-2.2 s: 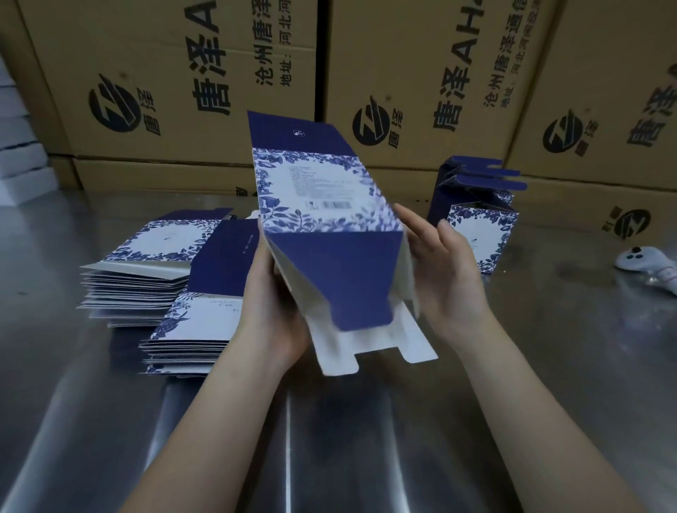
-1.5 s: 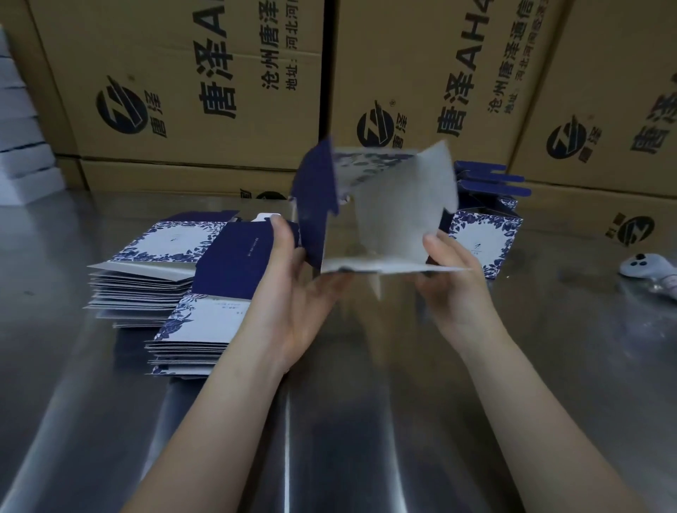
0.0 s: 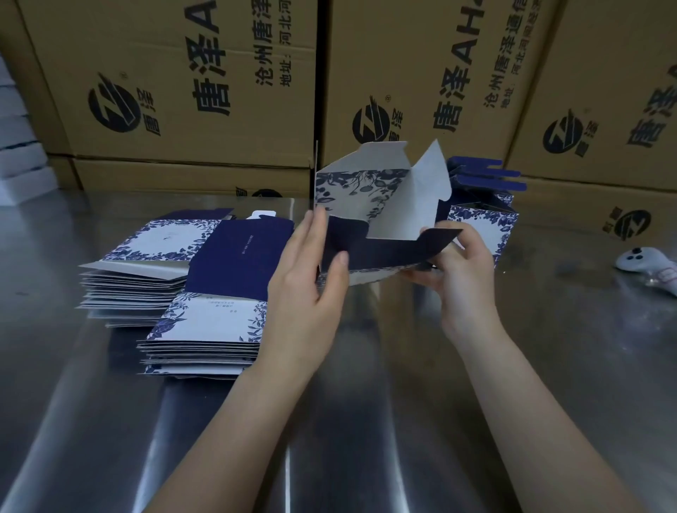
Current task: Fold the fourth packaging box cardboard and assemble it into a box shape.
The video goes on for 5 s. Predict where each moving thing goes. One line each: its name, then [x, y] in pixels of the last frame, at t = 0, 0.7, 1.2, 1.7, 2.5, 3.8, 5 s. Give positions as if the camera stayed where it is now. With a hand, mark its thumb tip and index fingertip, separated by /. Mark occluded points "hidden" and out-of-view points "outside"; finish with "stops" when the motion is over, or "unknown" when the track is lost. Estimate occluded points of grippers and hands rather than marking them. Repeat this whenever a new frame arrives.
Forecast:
navy and white floral packaging box: [379, 220] [355, 226] [365, 231] [349, 233] [368, 244] [361, 260] [359, 266]
left hand: [340, 253]/[323, 206] [316, 252]/[296, 212] [319, 258]/[304, 217] [308, 256]/[294, 217] [316, 275]/[334, 219] [317, 246]/[314, 223] [315, 247]/[309, 195]
right hand: [423, 235]/[428, 231] [399, 234]/[416, 202] [407, 242]/[417, 209] [387, 253]/[420, 197] [404, 236]/[409, 183] [389, 244]/[431, 192] [389, 244]/[388, 204]

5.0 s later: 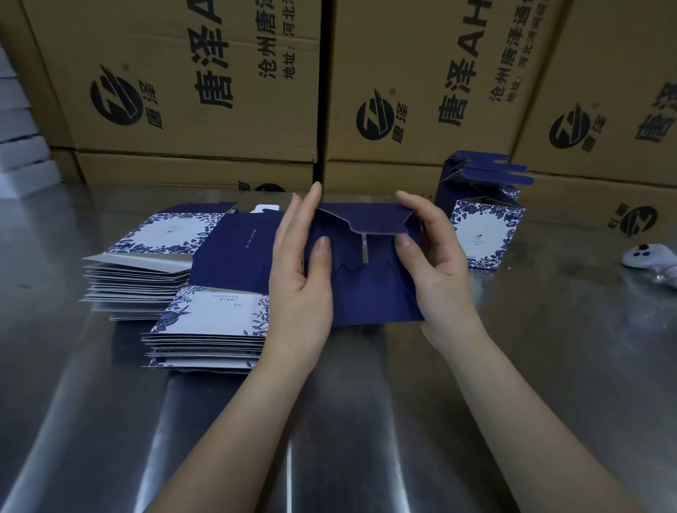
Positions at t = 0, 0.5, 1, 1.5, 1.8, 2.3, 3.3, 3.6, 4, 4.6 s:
navy and white floral packaging box: [365, 260] [362, 262] [360, 269] [359, 269] [357, 267] [376, 261] [380, 224] [347, 220] [350, 220] [364, 227]
left hand: [320, 241]/[314, 188] [336, 245]/[327, 203] [337, 249]/[314, 199] [333, 250]/[307, 191] [336, 246]/[296, 182] [323, 235]/[332, 194] [308, 222]/[331, 216] [289, 225]/[309, 213] [302, 241]/[296, 212] [315, 273]/[308, 228]
right hand: [395, 238]/[395, 197] [373, 262]/[394, 200] [368, 263]/[403, 206] [365, 263]/[401, 203] [367, 261]/[400, 199] [361, 254]/[428, 181] [473, 222]/[425, 209] [421, 236]/[415, 226] [388, 244]/[406, 196] [415, 239]/[402, 215]

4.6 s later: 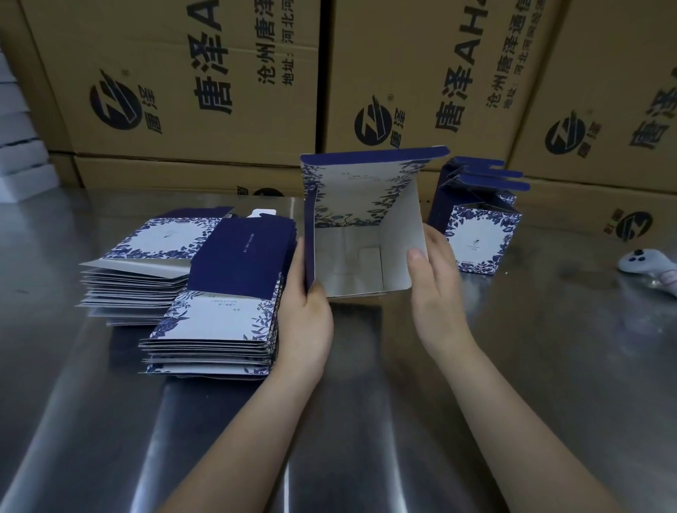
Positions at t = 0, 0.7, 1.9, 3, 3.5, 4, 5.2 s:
navy and white floral packaging box: [362, 233] [372, 243] [377, 249] [374, 256] [368, 257] [369, 258] [380, 278]
left hand: [313, 279]/[306, 233] [328, 292]/[316, 247] [323, 286]/[319, 250] [320, 295]/[313, 255] [322, 287]/[310, 254] [325, 295]/[308, 253] [329, 259]/[327, 214]
right hand: [412, 245]/[400, 221] [353, 279]/[352, 256] [327, 284]/[328, 288] [348, 265]/[352, 272] [334, 276]/[340, 276] [348, 270]/[352, 271] [413, 219]/[423, 196]

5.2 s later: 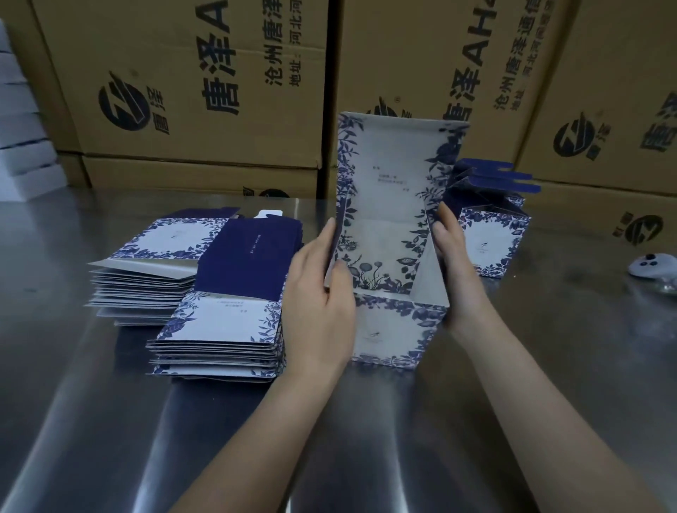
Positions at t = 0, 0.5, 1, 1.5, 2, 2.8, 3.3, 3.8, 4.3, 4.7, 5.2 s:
navy and white floral packaging box: [389, 280] [382, 298] [380, 298] [381, 300] [380, 300] [380, 301] [381, 308] [379, 300] [375, 290] stops
left hand: [338, 261]/[336, 215] [339, 262]/[360, 249] [332, 273]/[341, 232] [336, 267]/[345, 239] [332, 266]/[352, 246] [325, 256]/[313, 203] [331, 258]/[341, 244] [333, 236]/[345, 252] [365, 271]/[374, 262] [366, 269]/[375, 262] [353, 266]/[362, 253]
right hand: [424, 221]/[432, 198] [408, 239]/[419, 211] [402, 254]/[409, 216] [411, 266]/[409, 253] [418, 266]/[404, 247] [417, 260]/[429, 213] [425, 259]/[410, 251] [427, 258]/[416, 248] [401, 278]/[396, 260] [399, 276]/[396, 262] [412, 272]/[405, 266]

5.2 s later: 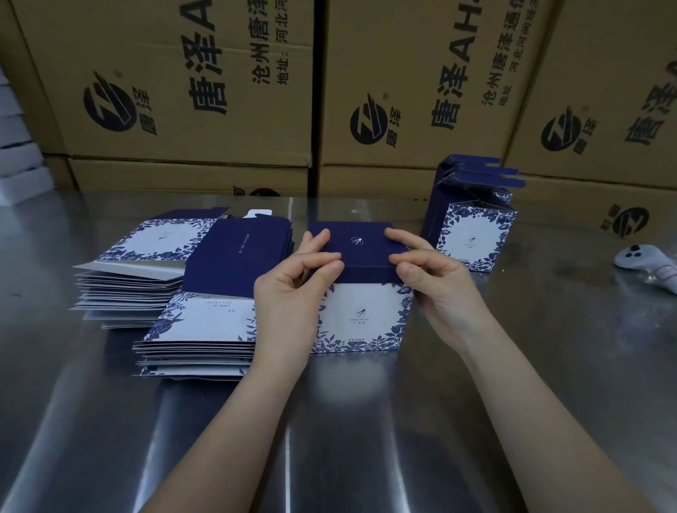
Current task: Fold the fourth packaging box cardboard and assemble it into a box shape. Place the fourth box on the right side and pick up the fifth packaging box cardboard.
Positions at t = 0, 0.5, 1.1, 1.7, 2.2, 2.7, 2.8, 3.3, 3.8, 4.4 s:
navy and white floral packaging box: [360, 286] [353, 281] [352, 281] [361, 278] [343, 273] [330, 257] [352, 256] [388, 226] [393, 213] [407, 209]
left hand: [338, 263]/[345, 250] [355, 270]/[359, 256] [358, 267]/[361, 260] [337, 266]/[348, 255] [327, 257]/[334, 233] [326, 273]/[328, 251] [325, 288]/[340, 277] [354, 320]/[371, 320] [355, 323]/[370, 321] [330, 279]/[341, 264]
right hand: [396, 269]/[389, 262] [376, 277]/[378, 262] [367, 274]/[370, 262] [389, 266]/[386, 260] [387, 266]/[387, 257] [375, 260]/[371, 245] [389, 256]/[384, 237] [403, 232]/[413, 203] [398, 243]/[399, 225] [355, 274]/[344, 260]

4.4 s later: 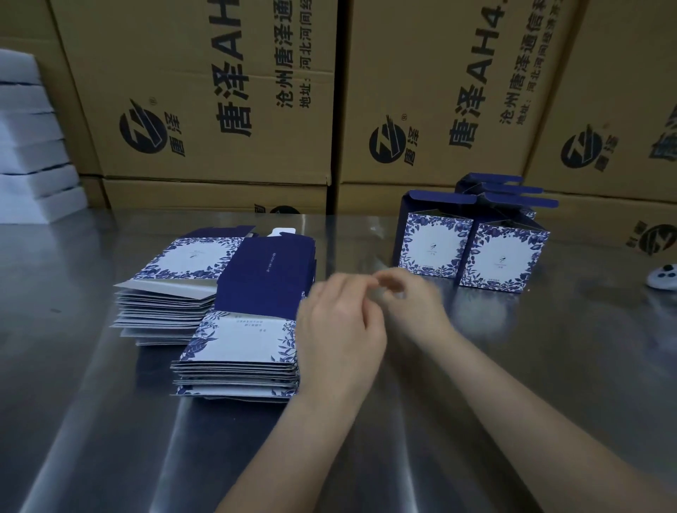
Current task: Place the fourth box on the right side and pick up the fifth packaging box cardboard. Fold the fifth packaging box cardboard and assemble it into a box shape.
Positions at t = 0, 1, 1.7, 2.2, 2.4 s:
navy and white floral packaging box: [234, 275] [243, 277] [264, 253] [365, 251] [399, 253]
left hand: [362, 301]/[371, 285] [302, 321]/[293, 291] [322, 278]/[310, 241] [425, 322]/[419, 311] [375, 292]/[375, 310]
right hand: [380, 293]/[369, 279] [364, 333]/[348, 333] [364, 286]/[350, 277] [437, 262]/[407, 259] [465, 266]/[444, 262]

